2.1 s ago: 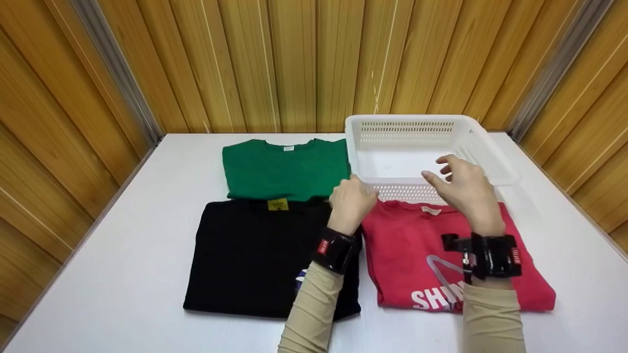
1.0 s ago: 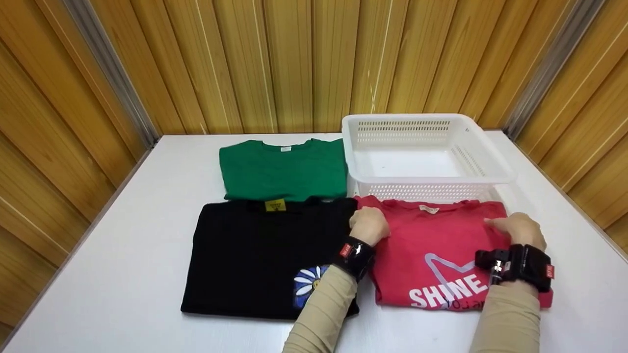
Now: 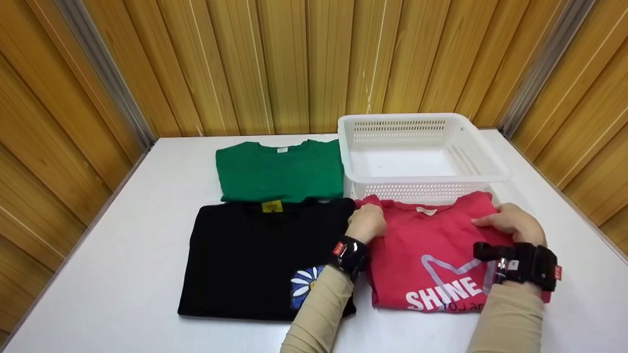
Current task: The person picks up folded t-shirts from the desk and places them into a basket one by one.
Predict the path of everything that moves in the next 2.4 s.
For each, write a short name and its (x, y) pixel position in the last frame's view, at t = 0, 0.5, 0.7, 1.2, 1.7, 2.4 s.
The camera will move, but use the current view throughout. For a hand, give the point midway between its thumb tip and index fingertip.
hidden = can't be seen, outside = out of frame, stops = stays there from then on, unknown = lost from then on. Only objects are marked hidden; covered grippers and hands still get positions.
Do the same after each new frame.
pink SHINE t-shirt: (439, 253) (438, 251) (439, 249) (441, 233) (436, 215) (434, 196)
left hand: (385, 230) (387, 231) (385, 228) (380, 219) (374, 199) (371, 180)
right hand: (487, 225) (489, 221) (490, 216) (496, 200) (501, 186) (502, 172)

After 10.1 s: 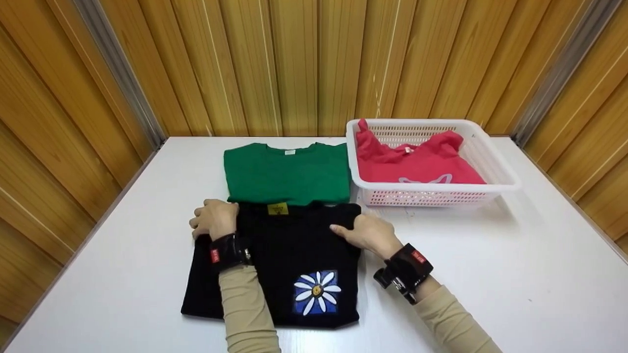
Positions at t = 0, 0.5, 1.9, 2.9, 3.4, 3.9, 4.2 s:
black t-shirt with daisy print: (276, 262) (276, 262) (279, 263) (280, 264) (286, 251) (301, 221) hidden
left hand: (226, 208) (225, 216) (242, 223) (241, 223) (239, 213) (244, 192) unknown
right hand: (350, 233) (349, 235) (346, 233) (339, 233) (343, 219) (356, 201) unknown

